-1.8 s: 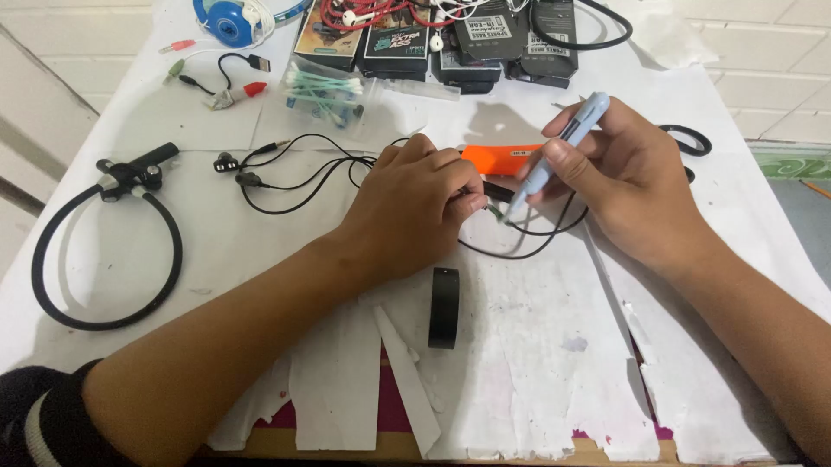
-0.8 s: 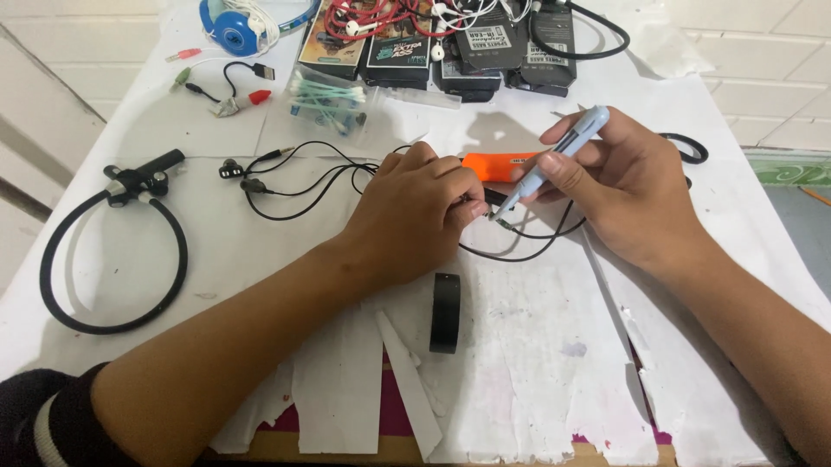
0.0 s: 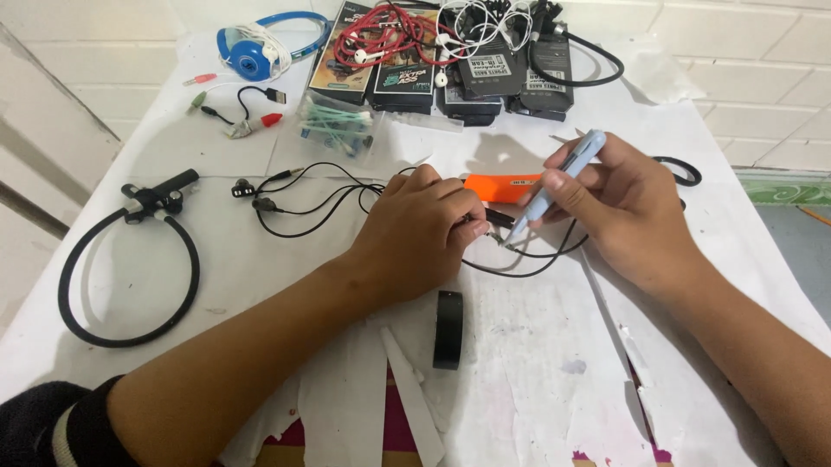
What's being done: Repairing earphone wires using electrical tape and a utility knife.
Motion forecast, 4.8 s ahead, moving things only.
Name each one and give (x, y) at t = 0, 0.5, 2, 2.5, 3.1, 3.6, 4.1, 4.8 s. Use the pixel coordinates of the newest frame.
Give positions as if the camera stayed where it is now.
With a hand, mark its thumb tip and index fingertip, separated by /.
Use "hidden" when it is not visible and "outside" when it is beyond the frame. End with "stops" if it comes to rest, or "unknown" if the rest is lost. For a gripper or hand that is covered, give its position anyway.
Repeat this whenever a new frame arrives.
light blue utility knife: (556, 184) (636, 126) hidden (620, 155) stops
black wired earphones: (497, 239) (503, 238) (495, 220) (485, 218) (483, 223) (487, 219) (498, 213) (496, 218)
small black plastic casing half: (500, 215) (500, 215) (500, 215) (500, 215) (488, 213) (501, 200) stops
left hand: (480, 223)/(472, 230) (484, 225)/(471, 230) (470, 203)/(462, 204) (472, 204)/(461, 207) (469, 204)/(462, 205) (472, 206)/(465, 208) (486, 202)/(473, 202) (490, 202)/(475, 205)
right hand: (548, 180)/(546, 168) (629, 109)/(639, 113) (578, 137)/(588, 133) (504, 233)/(501, 210) (503, 222)/(501, 206) (511, 209)/(510, 192) (512, 199)/(501, 200) (510, 221)/(499, 206)

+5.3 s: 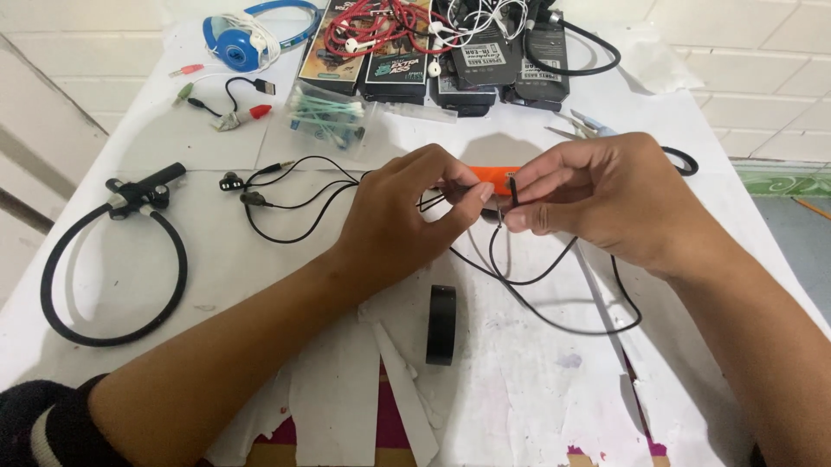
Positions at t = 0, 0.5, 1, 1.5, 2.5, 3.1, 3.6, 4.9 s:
black wired earphones: (496, 206) (498, 209) (500, 206) (501, 208) (498, 211) (490, 220) stops
small black plastic casing half: (513, 191) (501, 197) (500, 194) (502, 197) (510, 194) (541, 161) (524, 179) (509, 187)
left hand: (481, 191)/(463, 195) (487, 191)/(462, 199) (484, 189)/(462, 199) (490, 199)/(484, 197) (483, 198)/(481, 195) (460, 204)/(464, 215) (459, 207)/(469, 206) (463, 212)/(468, 206)
right hand: (511, 226)/(514, 194) (497, 232)/(494, 203) (502, 226)/(496, 199) (502, 230)/(499, 201) (510, 234)/(501, 200) (530, 195)/(543, 168) (513, 207)/(527, 186) (508, 213)/(514, 195)

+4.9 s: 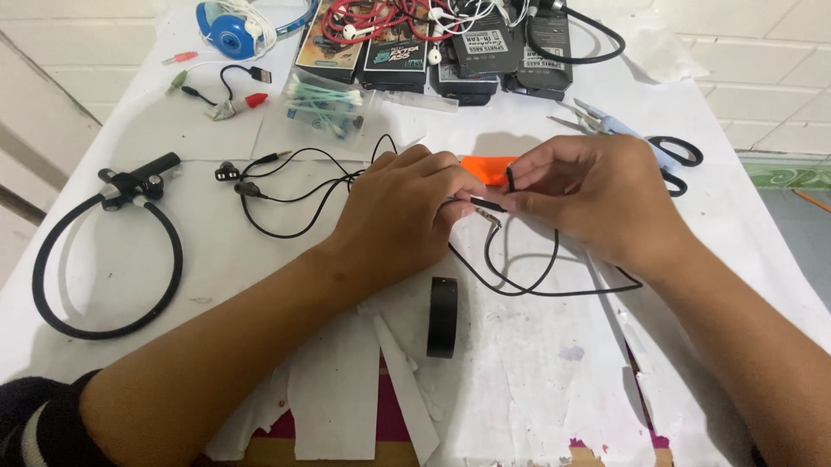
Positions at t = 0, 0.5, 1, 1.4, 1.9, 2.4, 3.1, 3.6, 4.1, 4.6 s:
black wired earphones: (487, 215) (493, 211) (495, 208) (501, 206) (501, 203) (499, 200) (502, 200) (505, 205) (509, 207) (502, 183)
small black plastic casing half: (510, 178) (516, 178) (518, 173) (511, 176) (504, 192) (503, 191) (504, 197) (508, 204) (512, 207) (505, 185)
left hand: (464, 203)/(469, 197) (475, 194)/(497, 189) (474, 190)/(479, 196) (479, 184)/(490, 193) (476, 176)/(481, 188) (472, 176)/(478, 188) (479, 181)/(491, 185) (464, 188)/(517, 189) (470, 180)/(502, 190) (467, 165)/(489, 166)
right hand: (509, 204)/(516, 186) (512, 213)/(512, 182) (514, 205)/(508, 179) (517, 196)/(500, 178) (508, 196)/(487, 200) (500, 224)/(488, 201) (509, 220)/(488, 204) (513, 226)/(485, 215) (511, 234)/(483, 213) (530, 206)/(509, 190)

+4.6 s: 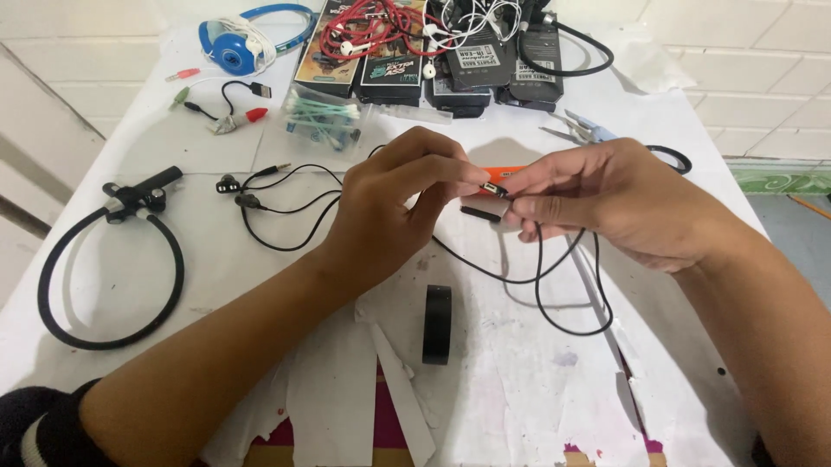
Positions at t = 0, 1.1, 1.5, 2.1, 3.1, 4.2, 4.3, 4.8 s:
left hand: (459, 172)/(480, 173) (467, 184)/(496, 161) (476, 190)/(487, 168) (476, 191)/(487, 169) (475, 194)/(488, 187) (481, 197)/(490, 184) (480, 197)/(489, 189) (459, 189)/(488, 170)
right hand: (522, 212)/(502, 196) (508, 183)/(509, 193) (507, 184)/(511, 189) (505, 186)/(505, 189) (511, 184)/(495, 186) (516, 185)/(520, 204) (517, 185)/(523, 204) (519, 177)/(516, 191)

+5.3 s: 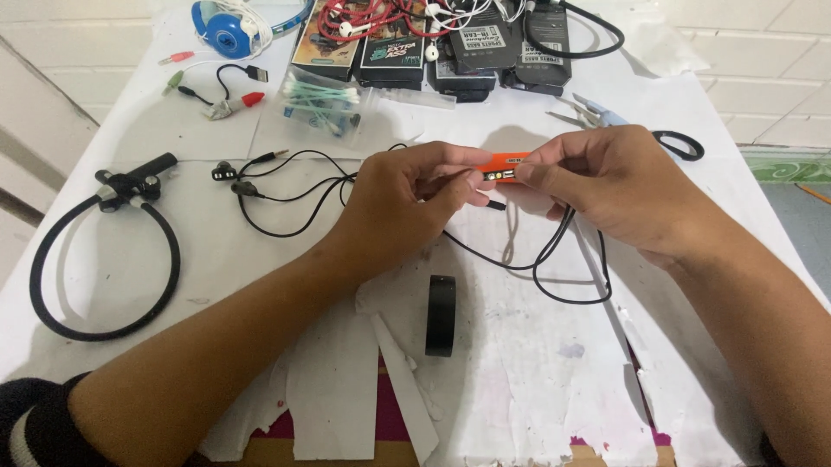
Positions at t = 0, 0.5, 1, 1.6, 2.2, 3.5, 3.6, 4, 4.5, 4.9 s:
left hand: (476, 181)/(492, 161) (485, 188)/(492, 167) (484, 189)/(496, 175) (490, 191)/(499, 167) (486, 189)/(492, 167) (472, 173)/(488, 153) (472, 170)/(482, 152) (476, 181)/(479, 144) (478, 178)/(477, 145) (483, 186)/(478, 145)
right hand: (516, 168)/(518, 188) (510, 178)/(512, 194) (507, 186)/(511, 208) (507, 187)/(508, 210) (503, 181)/(521, 209) (509, 183)/(512, 192) (510, 185)/(513, 191) (519, 190)/(518, 190) (514, 184)/(517, 194) (512, 188)/(516, 196)

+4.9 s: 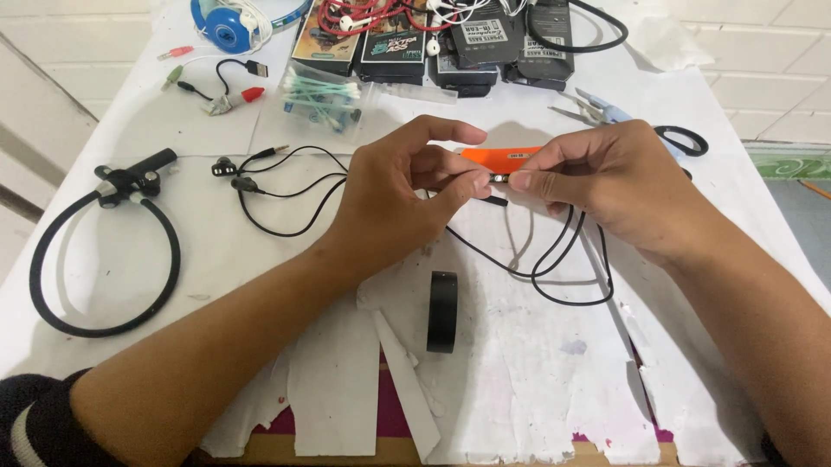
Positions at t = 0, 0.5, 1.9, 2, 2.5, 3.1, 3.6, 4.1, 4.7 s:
black wired earphones: (499, 178) (499, 182) (497, 184) (496, 185) (496, 210) (493, 217) (496, 202) (504, 197) (502, 195)
small black plastic casing half: (499, 178) (499, 182) (497, 184) (496, 187) (496, 211) (493, 217) (496, 203) hidden hidden
small black plastic casing half: (493, 200) (493, 200) (493, 200) (493, 200) (487, 196) (488, 172) (510, 182) (509, 191) (503, 190)
left hand: (486, 182)/(481, 141) (487, 183)/(479, 156) (480, 164)/(488, 145) (458, 160)/(480, 138) (464, 198)/(489, 181) (471, 174)/(485, 162) (494, 185)/(496, 169) (500, 200)/(501, 185) (495, 199)/(492, 183)
right hand: (515, 185)/(519, 193) (513, 185)/(519, 198) (514, 191)/(515, 192) (513, 193)/(515, 196) (515, 213)/(512, 215) (510, 218)/(509, 226) (510, 206)/(524, 222) (514, 203)/(515, 213) (513, 200)/(516, 210)

